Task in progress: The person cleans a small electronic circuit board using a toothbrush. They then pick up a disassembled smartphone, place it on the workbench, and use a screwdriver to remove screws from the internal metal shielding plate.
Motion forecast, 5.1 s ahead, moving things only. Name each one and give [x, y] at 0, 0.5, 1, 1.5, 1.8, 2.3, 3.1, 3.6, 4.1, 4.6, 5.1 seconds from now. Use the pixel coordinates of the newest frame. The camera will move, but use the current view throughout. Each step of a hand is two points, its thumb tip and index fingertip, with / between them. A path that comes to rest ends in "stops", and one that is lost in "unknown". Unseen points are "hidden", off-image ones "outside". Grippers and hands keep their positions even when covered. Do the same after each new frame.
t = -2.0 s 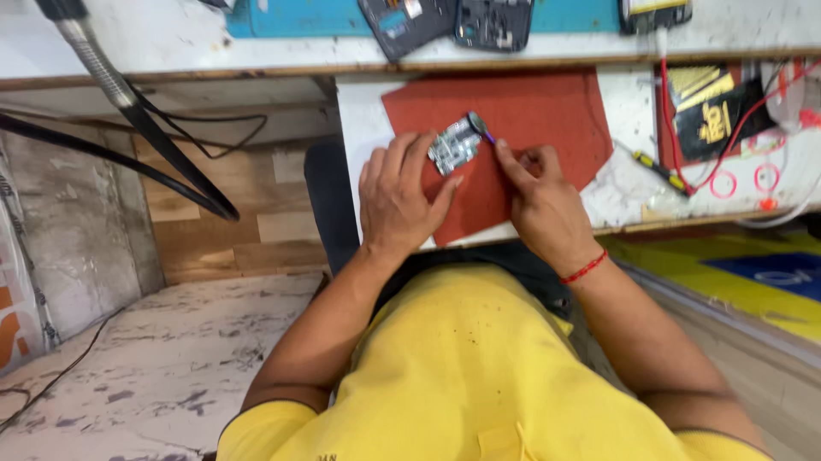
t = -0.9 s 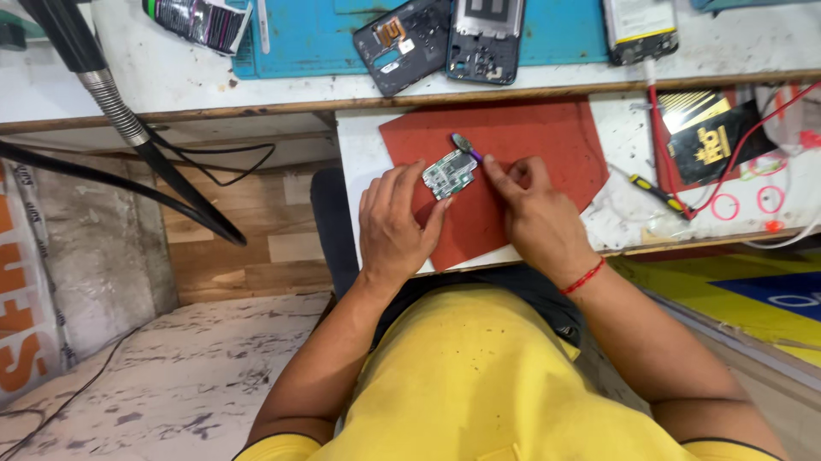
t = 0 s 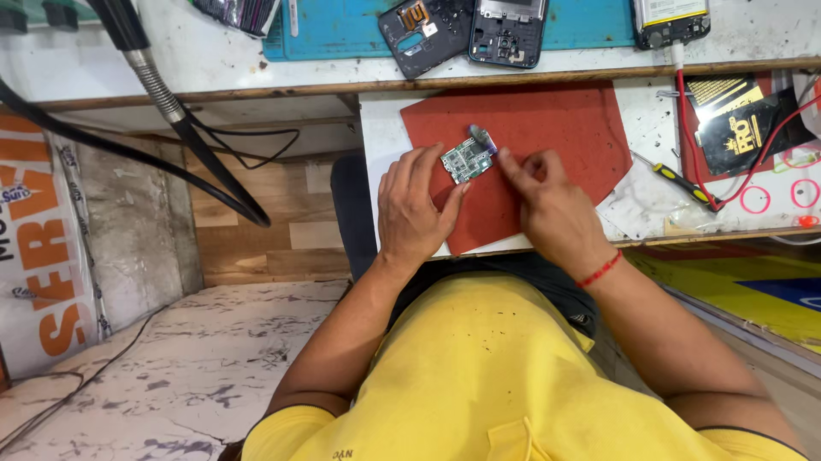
purple toothbrush: [499, 154] [479, 178] [479, 178] [502, 169] [505, 154] [469, 189] [479, 188] [484, 178] [500, 162] [506, 162] [506, 152]
right hand: [532, 193]/[501, 152] [523, 220]/[484, 177] [520, 217]/[481, 179] [540, 210]/[507, 166] [539, 199]/[508, 152] [514, 226]/[472, 190] [512, 221]/[482, 187] [523, 210]/[490, 176] [534, 195]/[506, 158] [535, 197]/[510, 160] [533, 189]/[509, 150]

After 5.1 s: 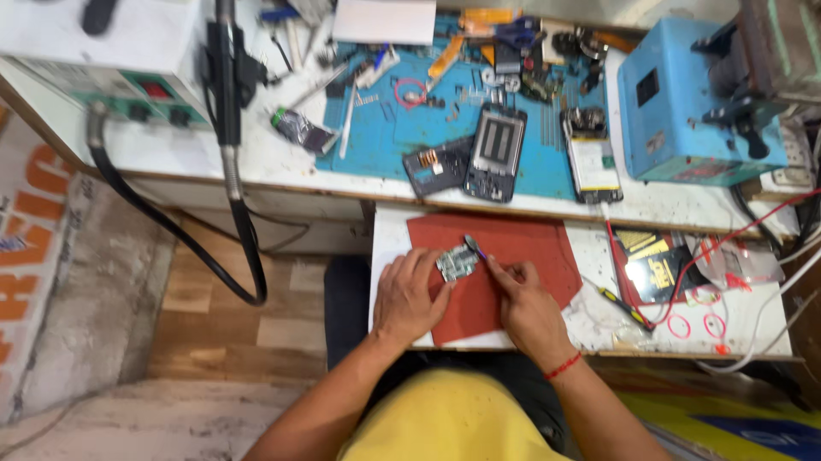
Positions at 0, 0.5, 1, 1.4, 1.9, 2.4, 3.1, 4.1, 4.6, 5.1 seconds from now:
small green circuit board: [457, 262] [459, 258] [463, 255] [460, 257] [463, 249] [463, 251] [468, 243] [466, 254] stops
purple toothbrush: [486, 259] [473, 269] [463, 279] [472, 270] [462, 276] [469, 272] [472, 269] [473, 278] [480, 255] [475, 279]
left hand: [451, 286]/[441, 251] [452, 283]/[440, 248] [454, 280]/[443, 245] [452, 281]/[443, 246] [452, 276]/[443, 241] [453, 275]/[444, 240] [455, 293]/[457, 263] [460, 280]/[446, 241] [460, 278]/[446, 240] [459, 282]/[446, 234]
right hand: [507, 290]/[488, 257] [499, 308]/[474, 276] [501, 306]/[473, 272] [500, 311]/[472, 277] [499, 304]/[474, 272] [506, 299]/[479, 265] [505, 300]/[480, 266] [501, 306]/[477, 268] [502, 289]/[479, 255] [501, 306]/[477, 268]

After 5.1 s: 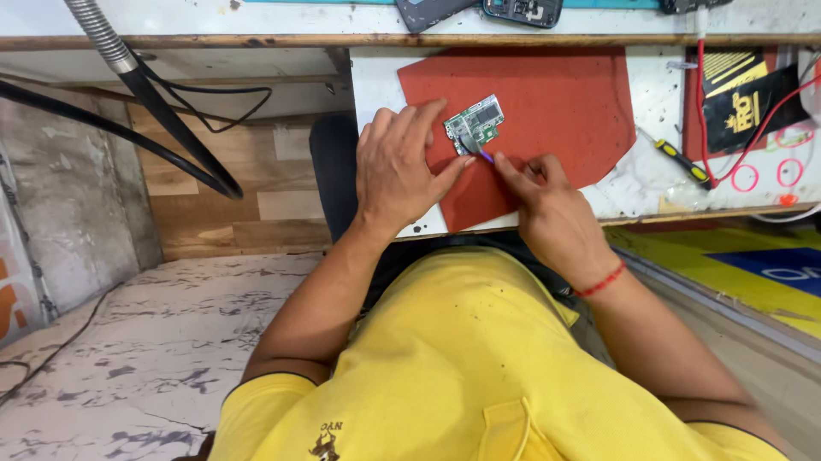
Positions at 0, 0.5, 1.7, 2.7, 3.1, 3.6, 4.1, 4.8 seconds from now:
purple toothbrush: [490, 159] [476, 150] [503, 124] [505, 104] [496, 126] [506, 113] [498, 118] [491, 131]
left hand: [469, 165]/[446, 100] [462, 159]/[446, 121] [467, 160]/[444, 131] [468, 154]/[443, 126] [470, 153]/[445, 124] stops
right hand: [525, 189]/[491, 144] [527, 187]/[488, 139] [533, 156]/[503, 115] [536, 158]/[499, 120] [531, 151]/[501, 114] [534, 159]/[502, 121] [532, 162]/[503, 124] [530, 181]/[495, 142]

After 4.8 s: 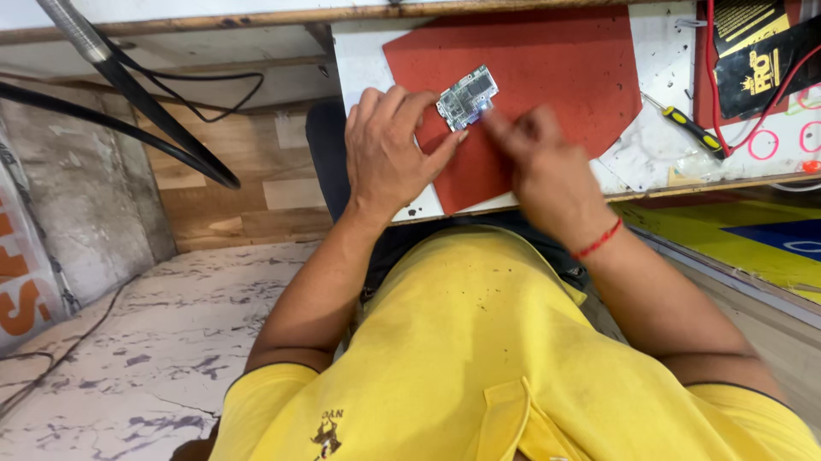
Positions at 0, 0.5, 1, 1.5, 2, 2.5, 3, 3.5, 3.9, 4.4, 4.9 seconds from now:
purple toothbrush: [484, 113] [495, 86] [513, 107] [488, 94] [478, 88] [474, 112] [468, 117] [468, 128] [463, 122] [481, 123] [519, 122]
right hand: [525, 164]/[487, 123] [524, 140]/[497, 90] [538, 147]/[511, 93] [525, 145]/[493, 100] [519, 137]/[479, 101] [517, 152]/[476, 115] [517, 150]/[477, 111] [522, 153]/[479, 116] [511, 158]/[474, 118] [511, 159]/[474, 121] [537, 151]/[523, 111]

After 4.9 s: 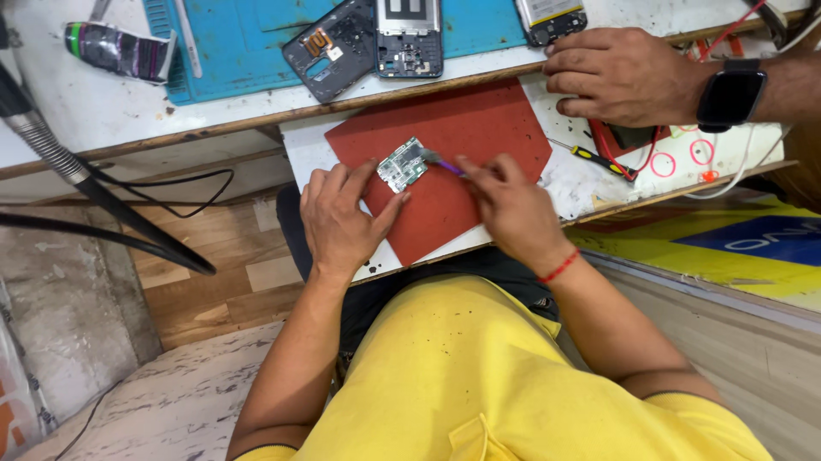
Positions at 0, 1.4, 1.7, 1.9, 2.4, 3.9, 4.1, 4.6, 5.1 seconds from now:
small green circuit board: [403, 165] [226, 37] [226, 37] [226, 37] [226, 37] [226, 37] [226, 37] [226, 37] hidden
purple toothbrush: [457, 172] [523, 161] [525, 164] [528, 167] [523, 166] [567, 158] stops
opened smartphone with white and yellow battery: [552, 17] [552, 17] [552, 17] [552, 17] [552, 17] [552, 17] [552, 17] [512, 1] [412, 152]
left hand: [404, 197]/[375, 164] [523, 79]/[492, 42] outside outside [479, 148]/[465, 126] [462, 193]/[447, 178] [459, 190]/[444, 178] [458, 188]/[445, 181] [398, 188]/[398, 160]
right hand: [478, 194]/[458, 162] [531, 171]/[542, 159] [531, 175]/[542, 163] [533, 176]/[544, 166] [527, 176]/[536, 165] [536, 24]/[546, 12] [516, 30]/[532, 16] [503, 9]/outside [432, 193]/[465, 111]

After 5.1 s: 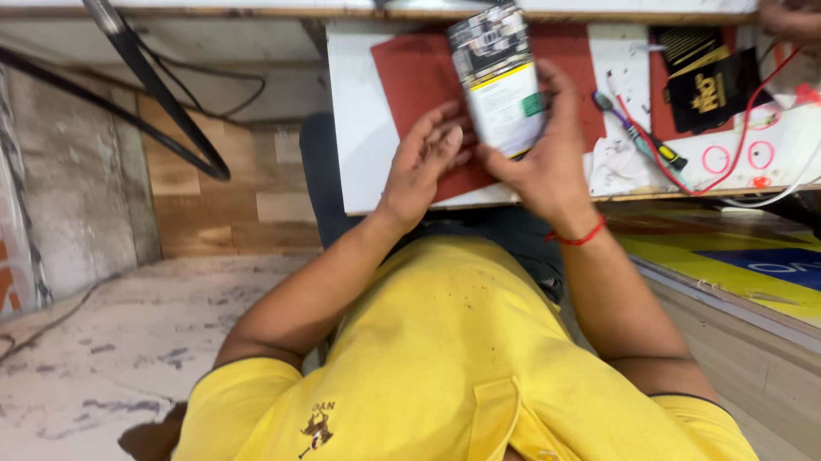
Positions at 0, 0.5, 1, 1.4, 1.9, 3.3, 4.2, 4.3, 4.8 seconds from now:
opened smartphone with white and yellow battery: [500, 82] [470, 148] [484, 159] [481, 161] [444, 127] [467, 128] [482, 128] [485, 123] [490, 125]
dark phone back frame: hidden hidden hidden hidden hidden [687, 14] [499, 123] [493, 119] [492, 122]
left hand: [453, 136]/[457, 110] [455, 162]/[463, 139] [469, 175]/[470, 152] [465, 172]/[471, 151] [433, 134]/[437, 119] [463, 124]/[456, 99] [443, 104]/[484, 100] [447, 103]/[490, 100] [476, 122]/[495, 114]
right hand: [486, 148]/[542, 68] [508, 127]/[511, 105] [512, 144]/[530, 94] [504, 137]/[515, 90] [511, 23]/[511, 9] [742, 2]/outside [546, 43]/[533, 40] [541, 43]/[530, 40] [531, 44]/[524, 41]

